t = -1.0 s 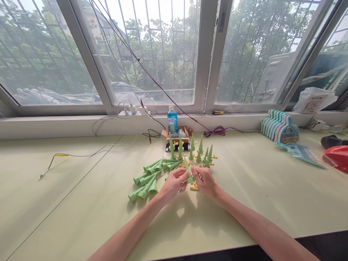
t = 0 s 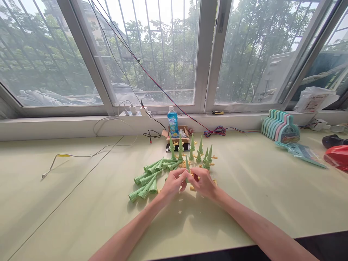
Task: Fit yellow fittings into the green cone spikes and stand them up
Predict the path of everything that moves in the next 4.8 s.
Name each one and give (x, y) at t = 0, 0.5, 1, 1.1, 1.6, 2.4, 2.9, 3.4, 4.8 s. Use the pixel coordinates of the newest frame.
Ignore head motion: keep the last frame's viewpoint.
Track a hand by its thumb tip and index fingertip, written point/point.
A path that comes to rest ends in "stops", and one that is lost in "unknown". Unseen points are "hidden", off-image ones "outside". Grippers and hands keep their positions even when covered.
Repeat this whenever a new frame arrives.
left hand: (189, 171)/(191, 180) (189, 171)/(190, 182) (189, 171)/(190, 181) (189, 171)/(189, 181) (188, 168)/(188, 174) (185, 172)/(185, 167) (184, 170)/(184, 169) (192, 188)/(192, 191) (192, 183)/(192, 191)
right hand: (187, 174)/(197, 181) (187, 175)/(194, 183) (186, 175)/(195, 183) (185, 175)/(195, 183) (188, 171)/(196, 181) (194, 165)/(191, 166) (193, 171)/(190, 166) (195, 171)/(191, 168) (194, 167)/(192, 171)

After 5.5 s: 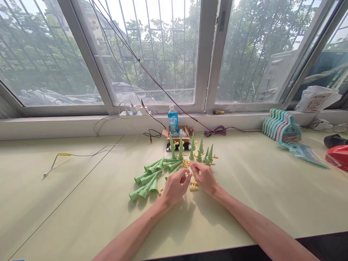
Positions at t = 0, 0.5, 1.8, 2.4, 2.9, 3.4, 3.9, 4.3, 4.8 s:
left hand: (190, 175)/(190, 177) (186, 169)/(184, 165) (190, 171)/(190, 174) (189, 169)/(187, 173) (189, 169)/(187, 172) (189, 174)/(188, 175) (187, 175)/(188, 178) (186, 171)/(186, 175) (184, 164)/(183, 168)
right hand: (192, 166)/(192, 172) (192, 165)/(191, 171) (190, 166)/(189, 168) (190, 169)/(186, 168) (191, 167)/(188, 170) (193, 164)/(190, 167) stops

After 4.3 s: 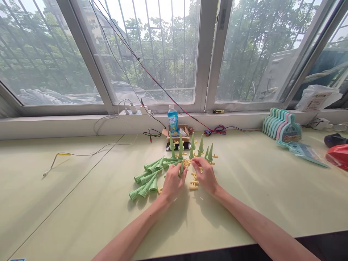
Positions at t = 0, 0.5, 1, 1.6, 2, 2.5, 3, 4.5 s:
left hand: (186, 170)/(186, 174) (183, 163)/(183, 167) (184, 163)/(182, 168) (184, 163)/(181, 169) stops
right hand: (194, 163)/(191, 162) (194, 163)/(191, 164) (192, 164)/(190, 167) (191, 166)/(189, 169) (191, 166)/(189, 170) (191, 166)/(189, 170) (189, 168)/(187, 170) (187, 172)/(185, 174)

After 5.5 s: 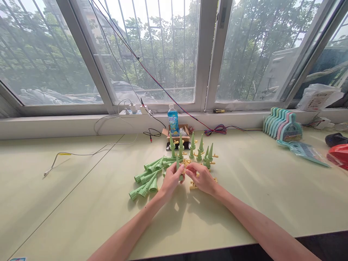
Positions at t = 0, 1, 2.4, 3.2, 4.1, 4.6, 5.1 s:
right hand: (187, 170)/(186, 174) (188, 170)/(191, 178) (187, 172)/(187, 175) (186, 173)/(186, 172) (186, 174)/(186, 174) (187, 171)/(190, 180) (186, 174)/(186, 178)

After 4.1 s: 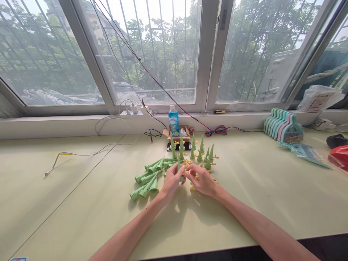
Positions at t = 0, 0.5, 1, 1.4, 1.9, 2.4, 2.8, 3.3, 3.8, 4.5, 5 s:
right hand: (187, 175)/(186, 174) (187, 172)/(190, 181) (186, 175)/(186, 178) (187, 173)/(189, 181) (186, 175)/(187, 179) (187, 173)/(190, 181) (187, 175)/(189, 180) (187, 174)/(189, 180) (188, 174)/(189, 179) (187, 175)/(187, 178) (188, 175)/(189, 183)

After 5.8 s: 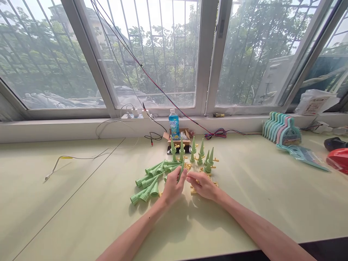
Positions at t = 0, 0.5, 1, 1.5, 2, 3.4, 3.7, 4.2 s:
green cone spike: (182, 170) (184, 170) (186, 170) (191, 151) (210, 145) (209, 150) stops
left hand: (187, 171)/(181, 180) (187, 172)/(185, 177) (186, 173)/(185, 177) (194, 154)/(192, 158) (211, 145)/(211, 148) (210, 152)/(208, 154) (190, 160)/(190, 164) (175, 169)/(176, 170)
right hand: (189, 178)/(196, 184) (192, 173)/(193, 179) (192, 170)/(191, 175) (187, 174)/(194, 182) (188, 176)/(196, 184) (189, 177)/(192, 186) (189, 176)/(195, 185) (194, 169)/(195, 175)

